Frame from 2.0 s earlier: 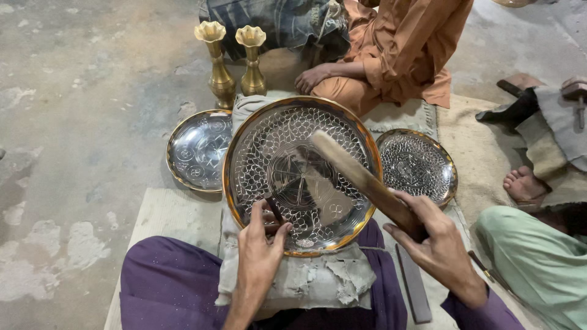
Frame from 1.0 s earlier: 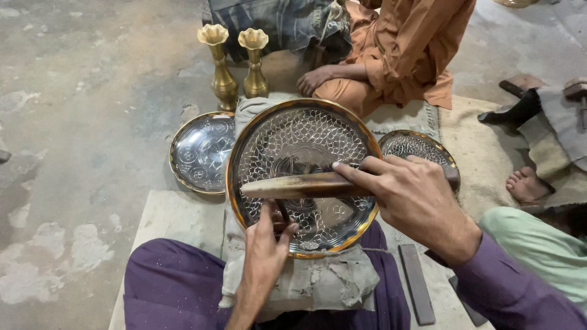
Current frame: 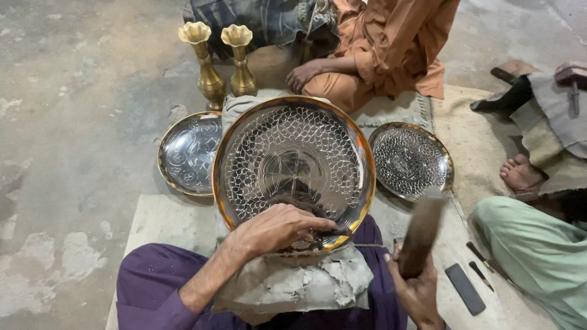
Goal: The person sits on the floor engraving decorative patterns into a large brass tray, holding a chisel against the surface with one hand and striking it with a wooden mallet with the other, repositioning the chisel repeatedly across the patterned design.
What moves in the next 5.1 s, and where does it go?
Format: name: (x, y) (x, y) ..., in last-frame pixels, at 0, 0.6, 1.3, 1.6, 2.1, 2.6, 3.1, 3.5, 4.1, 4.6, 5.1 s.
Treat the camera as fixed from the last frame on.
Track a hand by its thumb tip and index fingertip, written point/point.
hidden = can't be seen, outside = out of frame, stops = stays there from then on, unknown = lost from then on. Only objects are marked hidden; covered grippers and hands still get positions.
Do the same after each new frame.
long wooden mallet stick: (418, 238) (370, 223) (362, 192) (336, 173) (318, 183) (325, 187) (352, 201) (420, 210) (378, 257) (408, 252) (421, 247)
small dark metal chisel: (328, 233) (322, 222) (296, 207) (286, 210) (285, 212) (292, 209) (313, 214) (325, 224) (328, 239) (321, 213) (329, 228)
left hand: (313, 241)/(335, 225) (308, 235)/(327, 209) (296, 225)/(293, 197) (296, 224)/(283, 198) (293, 225)/(284, 203) (295, 228)/(290, 198) (303, 232)/(312, 203) (308, 241)/(328, 213) (305, 249)/(334, 230) (310, 231)/(324, 201) (314, 237)/(336, 220)
right hand: (396, 258)/(408, 242) (389, 256)/(386, 229) (394, 230)/(387, 191) (381, 195)/(363, 157) (358, 191)/(315, 160) (370, 208)/(330, 165) (395, 235)/(376, 194) (393, 260)/(399, 236) (394, 296)/(398, 269) (399, 284)/(412, 261) (398, 270)/(415, 260)

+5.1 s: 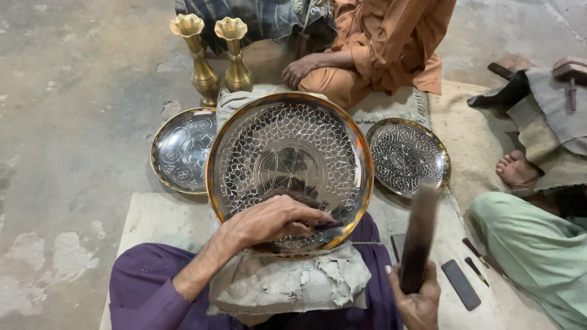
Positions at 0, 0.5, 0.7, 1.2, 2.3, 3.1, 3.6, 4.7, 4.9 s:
long wooden mallet stick: (417, 243) (406, 224) (369, 209) (348, 184) (318, 176) (353, 190) (373, 219) (396, 248) (410, 235)
small dark metal chisel: (326, 225) (322, 221) (320, 214) (305, 204) (285, 206) (314, 208) (319, 219) (314, 205) (321, 211)
left hand: (311, 235)/(332, 217) (307, 235)/(326, 213) (302, 234)/(320, 205) (295, 225)/(300, 195) (291, 219)/(281, 194) (302, 228)/(309, 199) (301, 237)/(324, 206) (303, 224)/(315, 194) (309, 227)/(325, 198)
right hand: (395, 266)/(411, 257) (390, 261)/(403, 244) (391, 246)/(396, 220) (397, 209)/(374, 175) (360, 185)/(329, 157) (394, 219)/(384, 184) (395, 257)/(399, 228) (392, 279)/(406, 257) (397, 268)/(410, 252)

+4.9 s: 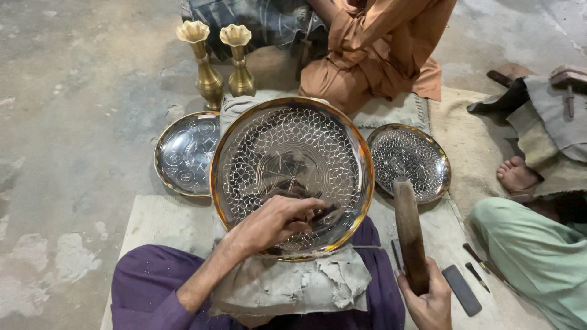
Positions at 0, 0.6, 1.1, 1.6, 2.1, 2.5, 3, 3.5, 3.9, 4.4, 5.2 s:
long wooden mallet stick: (411, 240) (404, 243) (388, 199) (359, 186) (303, 152) (319, 180) (351, 190) (370, 215) (402, 209) (410, 237) (392, 236)
small dark metal chisel: (322, 215) (327, 228) (318, 209) (291, 201) (279, 212) (284, 210) (307, 207) (320, 214) (323, 220) (322, 229) (324, 220)
left hand: (311, 231)/(327, 201) (311, 238)/(332, 220) (303, 228)/(315, 199) (291, 222)/(286, 193) (291, 223)/(272, 202) (292, 223)/(276, 192) (299, 224)/(306, 194) (306, 234)/(319, 201) (304, 239)/(323, 207) (305, 243)/(327, 218) (311, 233)/(337, 213)
right hand: (398, 273)/(411, 257) (398, 263)/(413, 244) (399, 233)/(407, 201) (401, 206)/(370, 168) (365, 179)/(336, 135) (361, 184)/(329, 157) (394, 214)/(377, 180) (395, 249)/(396, 215) (388, 249)/(397, 229) (396, 268)/(404, 248) (402, 266)/(413, 244)

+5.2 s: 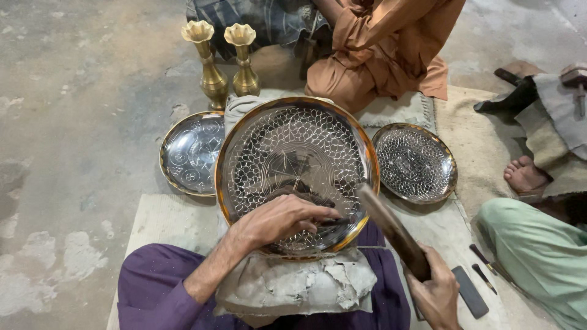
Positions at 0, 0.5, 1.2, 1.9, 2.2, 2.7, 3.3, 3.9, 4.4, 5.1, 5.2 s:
long wooden mallet stick: (397, 237) (383, 229) (392, 185) (333, 180) (332, 172) (307, 157) (335, 162) (343, 165) (367, 183) (372, 197) (374, 186)
small dark metal chisel: (328, 220) (331, 217) (315, 207) (290, 205) (286, 206) (284, 207) (291, 204) (301, 202) (305, 204) (317, 204) (316, 205)
left hand: (315, 233)/(341, 213) (312, 231)/(336, 205) (307, 222)/(315, 193) (296, 217)/(289, 191) (299, 215)/(282, 198) (298, 219)/(281, 200) (299, 219)/(285, 193) (304, 220)/(299, 190) (304, 221)/(303, 189) (308, 225)/(314, 194) (307, 225)/(314, 195)
right hand: (407, 266)/(418, 244) (405, 257)/(408, 236) (405, 218)/(412, 176) (372, 189)/(328, 158) (367, 175)/(329, 144) (360, 175)/(328, 135) (379, 174)/(349, 134) (381, 182)/(363, 147) (396, 195)/(379, 164) (408, 217)/(391, 187) (400, 219)/(398, 188)

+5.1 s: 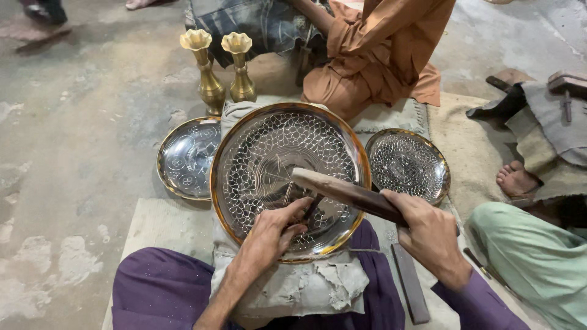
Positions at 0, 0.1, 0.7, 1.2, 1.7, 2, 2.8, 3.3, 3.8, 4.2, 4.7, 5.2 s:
long wooden mallet stick: (367, 201) (369, 190) (393, 212) (386, 220) (404, 212) (403, 192) (349, 162) (317, 169) (314, 161) (299, 164) (295, 154) (314, 156)
small dark metal chisel: (312, 208) (311, 209) (301, 197) (323, 214) (323, 213) (315, 207) (298, 199) (279, 208) (278, 208) (277, 211) (281, 207) (289, 203)
left hand: (303, 229)/(309, 198) (302, 229)/(309, 199) (296, 216)/(302, 185) (310, 227)/(331, 204) (306, 226)/(325, 201) (304, 223)/(315, 193) (296, 216)/(295, 188) (290, 217)/(277, 197) (291, 218)/(274, 199) (291, 217)/(274, 209) (292, 215)/(281, 202) (296, 215)/(284, 191)
right hand: (402, 221)/(385, 191) (395, 223)/(392, 193) (405, 249)/(408, 216) (387, 256)/(401, 232) (385, 248)/(395, 229) (382, 236)/(391, 214) (376, 189)/(370, 147) (350, 168)/(311, 144) (364, 173)/(330, 137) (355, 184)/(314, 141) (347, 176)/(318, 132) (362, 175)/(339, 138)

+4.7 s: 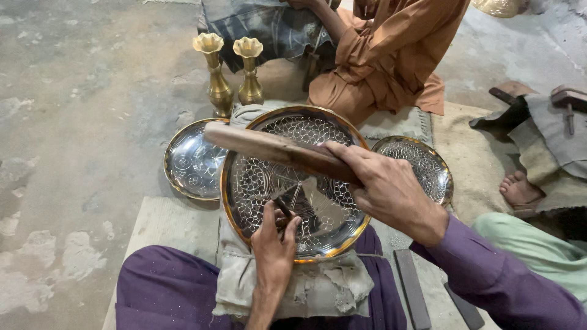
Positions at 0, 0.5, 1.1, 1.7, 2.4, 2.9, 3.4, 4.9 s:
long wooden mallet stick: (303, 158) (321, 160) (337, 164) (353, 165) (399, 213) (402, 225) (392, 215) (302, 151)
small dark metal chisel: (284, 210) (293, 206) (296, 205) (306, 210) (314, 204) (329, 219) (327, 214) (288, 207)
left hand: (295, 218)/(285, 205) (299, 219)/(288, 194) (300, 222)/(296, 198) (303, 226)/(304, 198) (307, 221)/(317, 192) (311, 228)/(333, 210) (307, 223)/(328, 205) (293, 219)/(285, 196)
right hand: (352, 180)/(326, 137) (367, 181)/(346, 143) (378, 190)/(360, 152) (385, 204)/(375, 171) (410, 246)/(422, 220) (394, 256)/(405, 242) (394, 251)/(405, 229) (349, 188)/(331, 136)

